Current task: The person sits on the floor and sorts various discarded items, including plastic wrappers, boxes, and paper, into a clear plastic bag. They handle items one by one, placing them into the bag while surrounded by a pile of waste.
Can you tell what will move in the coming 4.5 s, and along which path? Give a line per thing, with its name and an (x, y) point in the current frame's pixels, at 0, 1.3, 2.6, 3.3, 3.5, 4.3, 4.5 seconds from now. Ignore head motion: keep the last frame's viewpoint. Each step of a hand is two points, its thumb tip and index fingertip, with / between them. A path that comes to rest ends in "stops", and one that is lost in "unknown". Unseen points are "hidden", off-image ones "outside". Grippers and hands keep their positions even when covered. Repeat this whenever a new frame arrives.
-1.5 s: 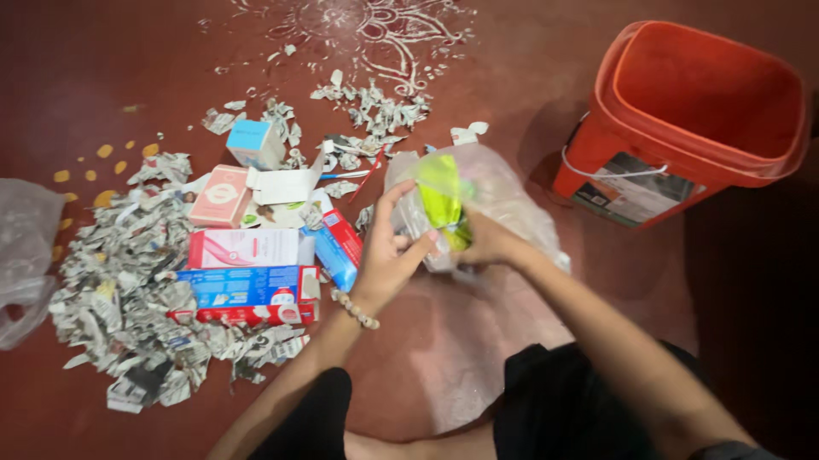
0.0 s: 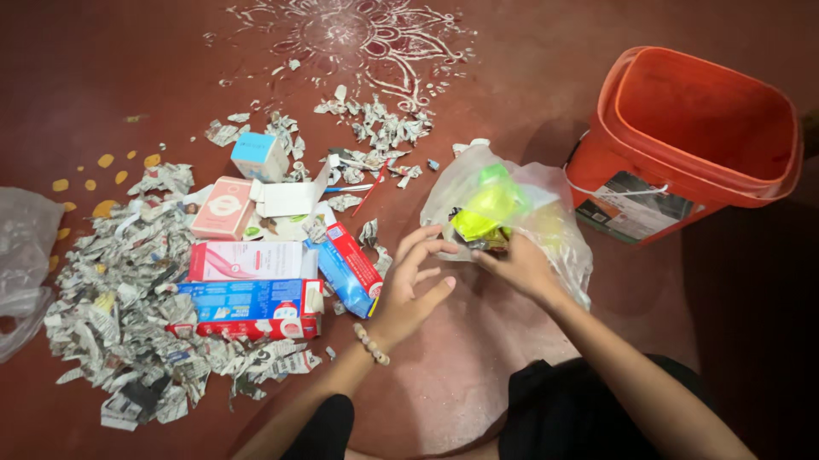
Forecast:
clear plastic bag with waste: (509, 224) (488, 239) stops
yellow-green plastic wrapper: (479, 220) (459, 242) stops
blue and red flattened toothpaste box: (246, 308) (226, 308) (280, 313) (304, 319) (305, 323) (326, 347) (323, 345)
Colgate box with yellow corner: (349, 268) (332, 266) (344, 283) (425, 320) stops
pink and white flattened box: (252, 261) (252, 261) (252, 261) (274, 239) (279, 241) (259, 280) (289, 309)
left hand: (452, 283)/(455, 252) (309, 348)/(297, 298) (354, 364)/(353, 332) (324, 336)/(303, 286) (324, 336)/(304, 285) (321, 338)/(302, 298) (307, 325)/(301, 300)
right hand: (476, 256)/(496, 230) (333, 312)/(327, 272) (345, 316)/(346, 285) (304, 269)/(293, 237) (303, 273)/(297, 239) (293, 324)/(300, 272) (310, 314)/(316, 280)

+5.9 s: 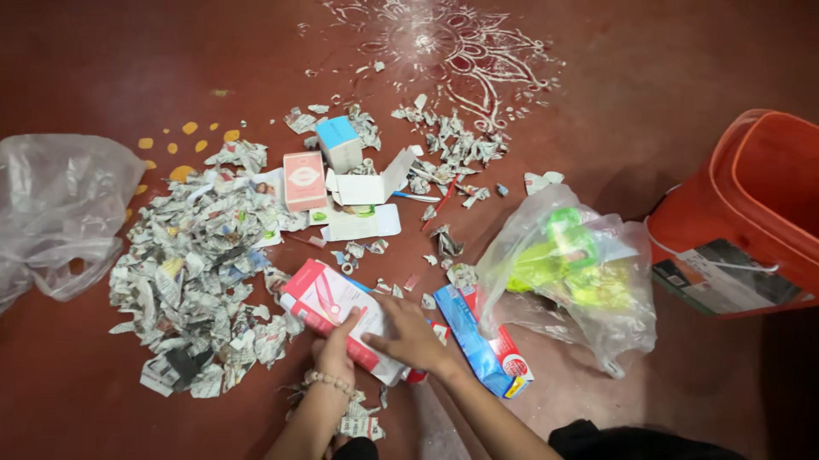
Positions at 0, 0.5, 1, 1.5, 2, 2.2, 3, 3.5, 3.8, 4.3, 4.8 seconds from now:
blue and red flattened toothpaste box: (371, 313) (381, 329) (376, 324) (379, 367) (357, 390) (352, 398) (379, 343) (377, 336) (381, 331) (379, 336) (384, 350)
Colgate box with yellow corner: (484, 340) (467, 329) (441, 295) (363, 283) (357, 318) (346, 323) (343, 339) (342, 327) (347, 320) (342, 324) (345, 333)
pink and white flattened box: (346, 317) (336, 310) (332, 305) (321, 296) (322, 288) (318, 286) (299, 270) (312, 251) (315, 247) (308, 252) (305, 255)
small peach-pink box: (305, 179) (305, 179) (305, 179) (305, 179) (305, 179) (305, 179) (305, 179) (291, 177) (298, 167) (307, 181) (323, 221)
unfolded white carton: (371, 187) (371, 187) (371, 187) (371, 187) (371, 187) (371, 187) (371, 187) (371, 187) (376, 169) (387, 174) (387, 174)
left hand: (357, 313)/(345, 310) (347, 303)/(335, 297) (345, 301)/(333, 292) (338, 301)/(326, 298) (341, 300)/(316, 296) (351, 305)/(316, 297) (340, 313)/(322, 301) (331, 305)/(318, 297) stops
right hand: (366, 337)/(373, 293) (437, 336)/(445, 296) (451, 312)/(447, 277) (374, 262)/(384, 244) (367, 301)/(373, 296) (349, 307)/(356, 288) (291, 235)/(297, 216) (294, 217)/(290, 191) (283, 228)/(291, 194) (292, 221)/(299, 190) (325, 273)/(339, 232)

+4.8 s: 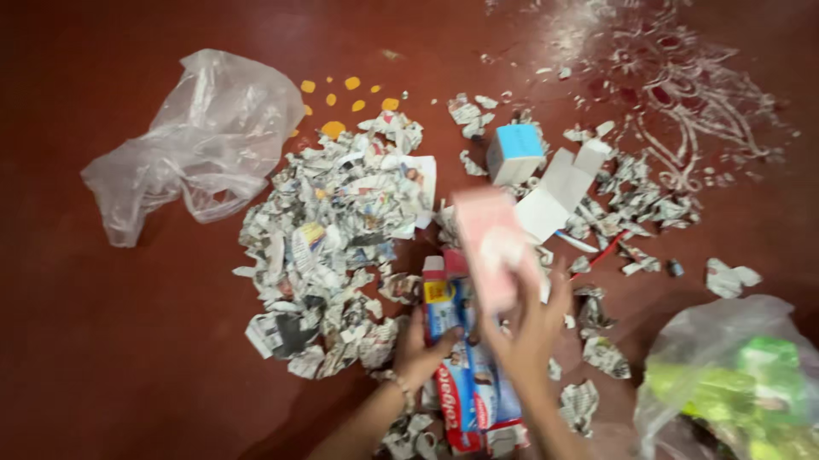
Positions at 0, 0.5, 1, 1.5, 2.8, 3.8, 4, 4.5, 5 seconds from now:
clear plastic bag with waste: (732, 381) (732, 381) (732, 381) (732, 381) (732, 381) (775, 404) (795, 395) (796, 382) (789, 376)
blue and red flattened toothpaste box: (502, 402) (498, 434) (499, 443) (499, 441) (498, 433) (541, 406) stops
Colgate box with yellow corner: (461, 364) (463, 412) (459, 447) (461, 440) (473, 428) (537, 401) stops
pink and white flattened box: (445, 266) (462, 277) (496, 303) (496, 303) (521, 290) (578, 315) stops
small peach-pink box: (496, 249) (476, 338) (471, 359) (470, 359) (499, 365) outside (806, 404) outside outside
left hand: (458, 332)/(441, 308) (426, 316)/(442, 309) (465, 360)/(456, 333) (461, 358)/(452, 334) (467, 321)/(437, 285) (703, 451)/(726, 450) (747, 413)/(778, 413) (766, 407)/(790, 342) (704, 413)/(735, 356)
right hand: (482, 308)/(514, 270) (486, 357)/(521, 341) (472, 350)/(503, 324) (473, 350)/(483, 347) (498, 351)/(504, 338) outside/(714, 438) (814, 410)/(800, 395) (741, 386)/(782, 341) (649, 357)/(698, 312)

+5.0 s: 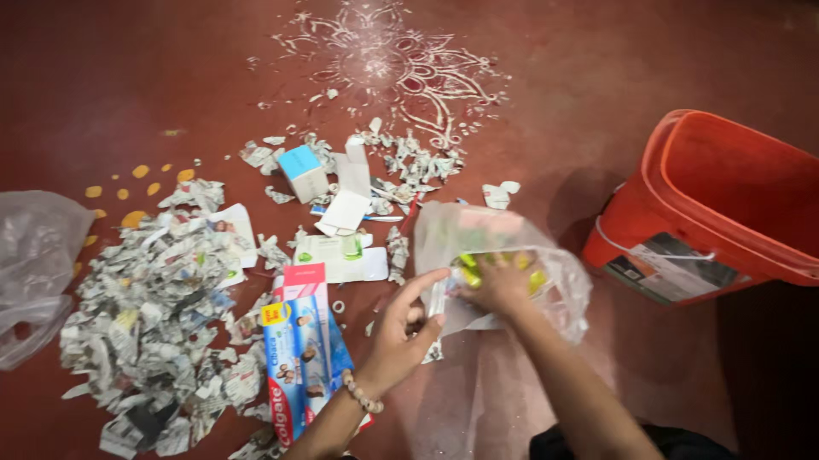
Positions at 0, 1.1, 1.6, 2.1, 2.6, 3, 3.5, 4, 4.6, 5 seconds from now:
clear plastic bag with waste: (499, 266) (566, 317) (566, 317) (566, 317) (566, 317) (566, 317) (604, 315) (533, 321) (486, 260) (479, 256)
blue and red flattened toothpaste box: (339, 364) (339, 364) (332, 374) (319, 366) stops
Colgate box with yellow corner: (297, 368) (291, 385) (283, 365) (315, 334) (447, 312) (593, 316) (590, 424) (521, 360) (516, 243) (475, 250)
pink and white flattened box: (305, 284) (295, 302) (292, 282) (262, 337) stops
left hand: (446, 319)/(449, 270) (322, 372)/(262, 335) (288, 376)/(266, 350) (303, 344)/(288, 309) (383, 289)/(405, 280) (538, 374)/(516, 308) (491, 331)/(502, 289) (437, 310)/(443, 270) (438, 290)/(441, 267) (424, 293)/(419, 261)
right hand: (455, 296)/(476, 246) (484, 400)/(485, 387) (294, 396)/(319, 330) (315, 349)/(337, 295) (443, 322)/(456, 280) (585, 328)/(601, 287) (599, 415)/(575, 402) (539, 352)/(519, 355) (539, 243)/(556, 251) (448, 264)/(473, 237)

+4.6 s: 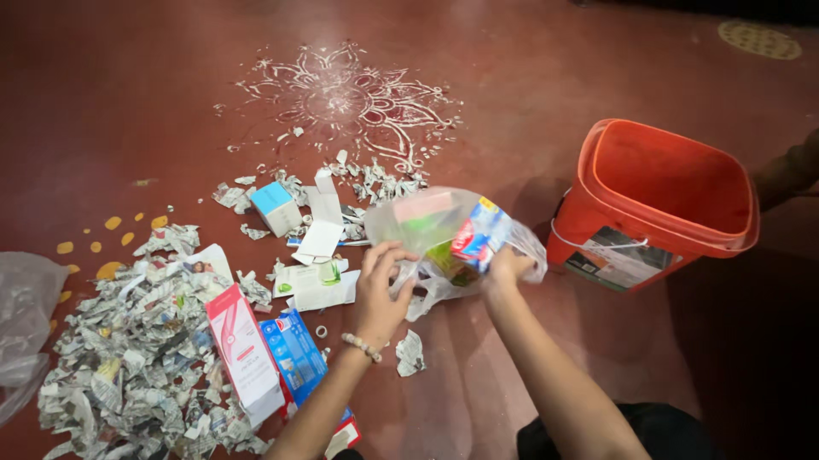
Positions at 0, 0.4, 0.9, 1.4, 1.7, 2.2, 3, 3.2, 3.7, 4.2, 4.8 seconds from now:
Colgate box with yellow corner: (481, 235) (444, 244) (439, 256) stops
pink and white flattened box: (244, 354) (244, 354) (244, 354) (243, 342) (244, 320) (291, 286) (472, 325) (449, 293) (441, 242) (424, 240) (424, 240)
left hand: (411, 280)/(412, 258) (399, 285)/(391, 255) (386, 292)/(375, 264) (237, 381)/(219, 360) (262, 377)/(246, 359) (257, 321)/(225, 303) (413, 306)/(405, 282) (409, 296)/(406, 274) (405, 297)/(401, 270) (388, 293)/(379, 262) (287, 334)/(266, 313)
right hand: (503, 234)/(520, 240) (421, 261)/(442, 233) (430, 311)/(437, 280) (296, 389)/(301, 352) (264, 370)/(284, 332) (289, 353)/(280, 328) (475, 317)/(463, 307) (450, 279)/(438, 282) (429, 237)/(445, 236) (423, 282)/(423, 271) (327, 322)/(325, 302)

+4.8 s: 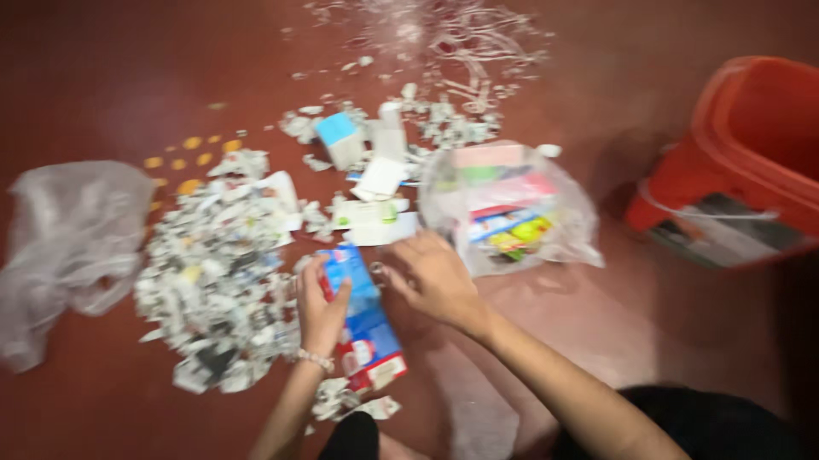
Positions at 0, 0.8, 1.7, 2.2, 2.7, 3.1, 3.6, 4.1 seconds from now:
clear plastic bag with waste: (509, 207) (509, 207) (505, 215) (509, 221) (513, 214) (497, 214) (484, 216) (510, 216)
blue and red flattened toothpaste box: (358, 313) (353, 306) (548, 329) (513, 263) (514, 219) (489, 209) (480, 213) (505, 192)
left hand: (348, 281)/(329, 259) (344, 317)/(338, 298) (459, 281)/(464, 269) (456, 302)/(465, 275) (442, 281)/(450, 252) (441, 274)/(443, 243) (415, 241)/(408, 218) (431, 268)/(436, 245)
right hand: (390, 274)/(389, 254) (359, 317)/(354, 303) (548, 313)/(535, 292) (511, 254)/(508, 231) (519, 216)/(517, 212) (472, 214)/(467, 242) (494, 240)/(499, 245) (466, 252)/(475, 199)

